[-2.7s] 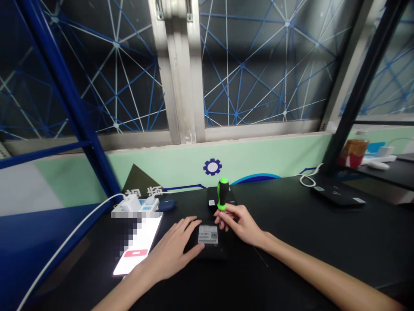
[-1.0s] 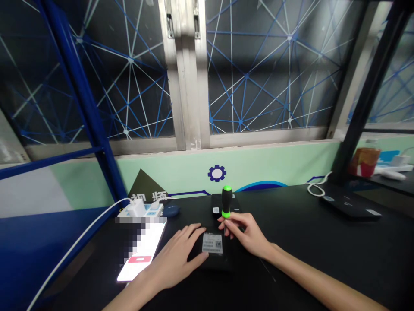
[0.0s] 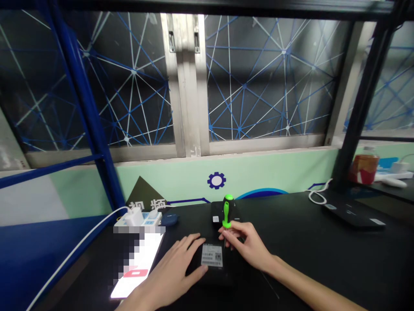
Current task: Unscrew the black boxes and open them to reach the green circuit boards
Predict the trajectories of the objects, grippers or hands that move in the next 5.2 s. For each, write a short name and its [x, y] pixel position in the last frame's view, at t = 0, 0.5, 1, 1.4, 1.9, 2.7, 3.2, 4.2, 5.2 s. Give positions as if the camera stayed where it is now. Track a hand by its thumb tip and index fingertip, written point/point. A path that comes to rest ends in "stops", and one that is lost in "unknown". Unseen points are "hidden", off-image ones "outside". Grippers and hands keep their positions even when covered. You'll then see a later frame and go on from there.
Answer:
lime green and black screwdriver: [227, 225] [225, 224] [222, 221] [223, 223] [234, 212] [236, 238] [237, 251] [239, 266] [242, 275]
left hand: [204, 269]/[206, 240] [204, 269]/[206, 240] [204, 268]/[205, 240] [204, 268]/[205, 240] [204, 268]/[206, 239] [203, 264]/[206, 242] [202, 284]/[204, 240] [204, 285]/[199, 236] [206, 283]/[199, 239]
right hand: [224, 233]/[221, 237] [222, 233]/[220, 236] [221, 232]/[221, 236] [219, 234]/[223, 237] [231, 220]/[228, 215] [226, 226]/[226, 219] [229, 234]/[226, 224] [231, 240]/[227, 234] [227, 237]/[223, 231]

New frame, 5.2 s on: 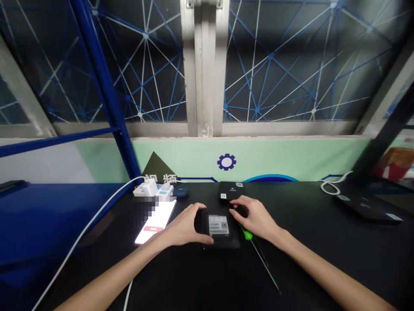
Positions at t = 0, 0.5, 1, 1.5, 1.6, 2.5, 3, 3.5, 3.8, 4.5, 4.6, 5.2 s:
black set-top box: [219, 229] [218, 216] [216, 219] [216, 223] [214, 222] [205, 221] [207, 217] [211, 200] [212, 195] stops
black set-top box: [232, 190] [232, 190] [232, 190] [232, 190] [232, 190] [232, 190] [232, 190] [232, 190] [232, 190] [236, 190] [235, 191] [216, 218]
lime green and black screwdriver: [248, 236] [248, 236] [248, 236] [248, 236] [248, 236] [248, 236] [248, 236] [248, 236] [265, 245] [266, 242] [267, 241] [260, 236]
left hand: [212, 243]/[208, 210] [210, 221]/[209, 198] [213, 225]/[215, 212] [212, 243]/[214, 212] [213, 235]/[211, 211] [201, 211]/[195, 205] [214, 229]/[213, 206] [215, 205]/[214, 193] [215, 200]/[215, 189] [235, 205]/[234, 182] [234, 206]/[232, 183] [212, 238]/[214, 207]
right hand: [233, 210]/[230, 205] [229, 215]/[227, 202] [229, 226]/[226, 216] [230, 237]/[226, 227] [230, 232]/[228, 225] [235, 215]/[233, 218] [235, 212]/[233, 217] [238, 220]/[252, 227] [240, 222]/[250, 229] [241, 225]/[250, 230] [241, 224]/[251, 229] [245, 228]/[251, 232]

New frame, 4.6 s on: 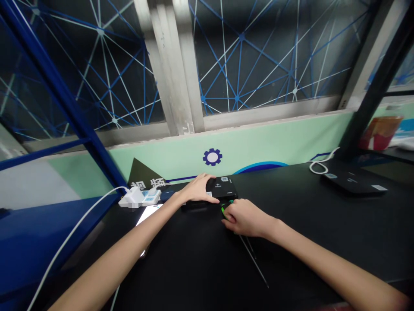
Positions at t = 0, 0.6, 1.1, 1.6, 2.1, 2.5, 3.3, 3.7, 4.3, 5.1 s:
black set-top box: [220, 187] [198, 219] [202, 230] [203, 230] [204, 226] [202, 226] [201, 226] [204, 232] stops
lime green and black screwdriver: [242, 239] [237, 233] [235, 232] [233, 229] [234, 229] [234, 229] [234, 229] [234, 229] [234, 229] [233, 223]
left hand: [218, 203]/[216, 179] [194, 241]/[196, 208] [199, 256]/[201, 215] [194, 249]/[192, 217] [197, 248]/[193, 205] [189, 220]/[190, 203] [193, 241]/[198, 217] [192, 261]/[200, 215] [196, 256]/[199, 212] [197, 253]/[197, 209]
right hand: [226, 221]/[236, 224] [231, 224]/[236, 227] [234, 217]/[238, 223] [227, 211]/[238, 218] [215, 214]/[214, 203] [213, 217]/[214, 204] [221, 239]/[214, 223] [221, 217]/[220, 214] [227, 205]/[238, 212] [228, 214]/[240, 220]

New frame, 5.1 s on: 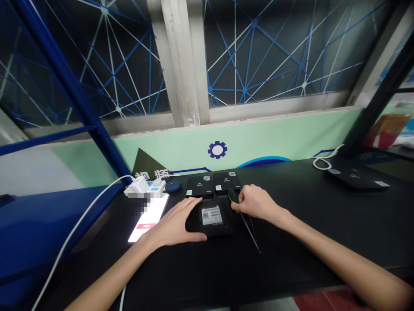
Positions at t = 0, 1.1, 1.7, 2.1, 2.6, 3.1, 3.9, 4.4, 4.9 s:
black set-top box: [212, 219] [213, 218] [213, 222] [214, 228] [214, 230] [208, 225] [211, 227] stops
lime green and black screwdriver: [241, 212] [240, 187] [236, 215] stops
dark green and black screwdriver: [250, 221] [250, 221] [250, 221] [248, 209] [245, 208] [245, 207] [245, 180] [222, 179] [218, 180]
left hand: [205, 239]/[204, 199] [206, 236]/[202, 196] [206, 229]/[202, 206] [203, 222]/[201, 215] [208, 238]/[218, 213] [210, 235]/[212, 206] [205, 251]/[207, 205] stops
right hand: [234, 204]/[246, 210] [234, 181]/[242, 187] [235, 202]/[243, 209] [243, 189]/[248, 195] [241, 193]/[244, 189] [242, 197]/[240, 190] [247, 167]/[252, 169] [226, 155]/[228, 161] [217, 155]/[226, 165]

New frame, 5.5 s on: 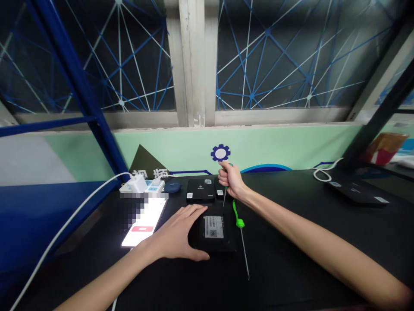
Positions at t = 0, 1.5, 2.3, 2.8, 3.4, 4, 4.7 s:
dark green and black screwdriver: [226, 186] [226, 193] [233, 180] [262, 205] [260, 222] [255, 224] [255, 224]
left hand: [207, 259]/[210, 207] [203, 269]/[212, 213] [203, 263]/[208, 206] [208, 259]/[209, 207] [192, 219]/[190, 228] [193, 222]/[190, 234] [192, 223]/[188, 233]
right hand: [218, 163]/[228, 168] [219, 172]/[227, 176] [228, 159]/[234, 162] [243, 186]/[247, 192] [244, 203]/[248, 206] [242, 203]/[247, 206] [227, 253]/[212, 215]

